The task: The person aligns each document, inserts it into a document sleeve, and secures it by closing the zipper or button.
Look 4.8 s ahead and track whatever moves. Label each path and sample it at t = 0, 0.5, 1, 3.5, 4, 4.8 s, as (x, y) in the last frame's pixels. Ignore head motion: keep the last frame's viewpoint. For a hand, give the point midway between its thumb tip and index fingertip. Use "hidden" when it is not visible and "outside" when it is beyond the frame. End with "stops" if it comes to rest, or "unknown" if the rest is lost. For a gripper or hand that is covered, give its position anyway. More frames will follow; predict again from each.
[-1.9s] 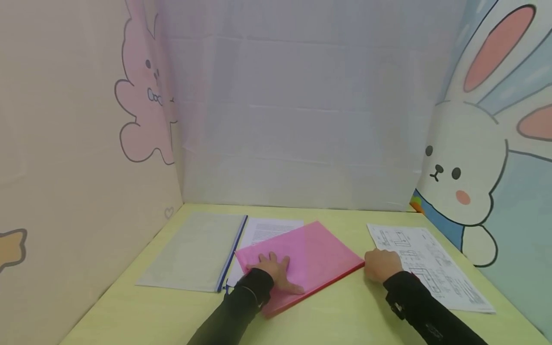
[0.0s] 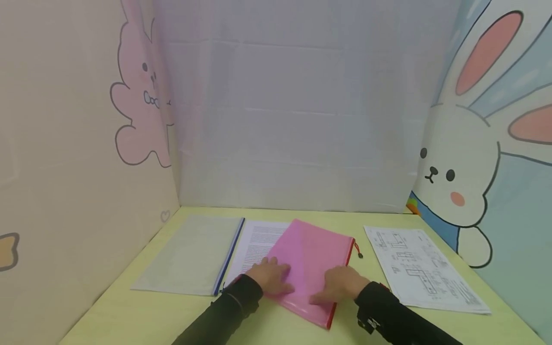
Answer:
left hand: (290, 279) (296, 289) (301, 286) (303, 280) (339, 278) (336, 278)
right hand: (320, 298) (332, 285) (328, 277) (443, 285) (442, 284) (434, 272)

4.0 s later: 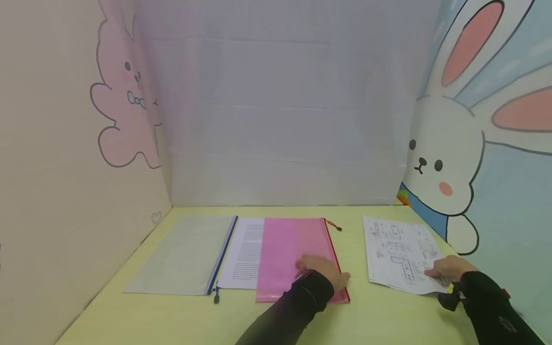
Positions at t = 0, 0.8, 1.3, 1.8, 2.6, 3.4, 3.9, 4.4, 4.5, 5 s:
white document with printed diagrams: (404, 253) (401, 249) (386, 223) (366, 230) (364, 248) (359, 251) (357, 252) stops
right hand: (432, 273) (424, 262) (402, 238) (381, 242) (382, 258) (380, 260) (375, 260) (371, 261) (373, 261) (379, 263)

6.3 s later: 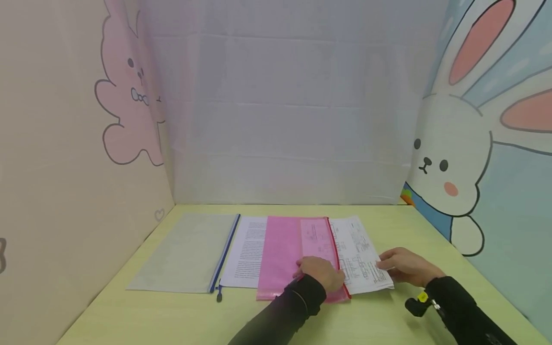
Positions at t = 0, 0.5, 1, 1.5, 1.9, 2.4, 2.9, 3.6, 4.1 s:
white document with printed diagrams: (341, 254) (336, 254) (327, 254) (327, 254) (330, 253) (322, 253) (320, 254) (313, 254) (309, 253)
right hand: (376, 263) (368, 264) (360, 267) (362, 266) (363, 267) (355, 268) (354, 270) (348, 271) (342, 271)

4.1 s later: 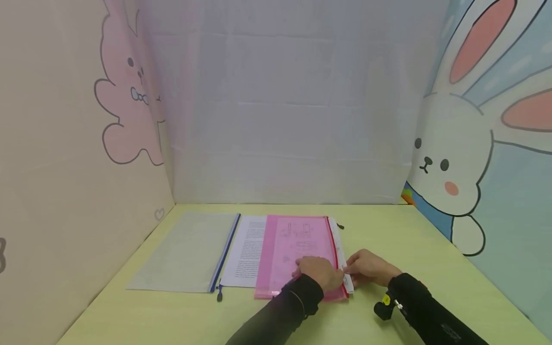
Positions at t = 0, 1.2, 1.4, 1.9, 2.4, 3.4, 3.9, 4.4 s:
pink zippered document sleeve: (298, 256) (296, 255) (296, 255) (296, 254) (297, 255) (310, 257) stops
white document with printed diagrams: (309, 253) (302, 253) (300, 253) (297, 253) (297, 254) (310, 256) stops
left hand: (328, 270) (327, 269) (327, 269) (329, 273) (329, 272) (317, 290) unknown
right hand: (343, 271) (337, 266) (336, 266) (335, 266) (333, 269) (369, 254) unknown

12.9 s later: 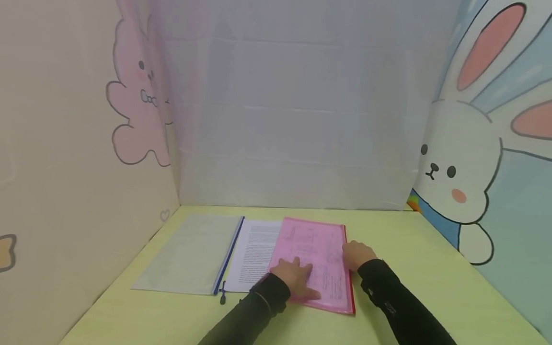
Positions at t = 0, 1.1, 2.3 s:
right hand: (347, 257) (347, 264) (348, 275)

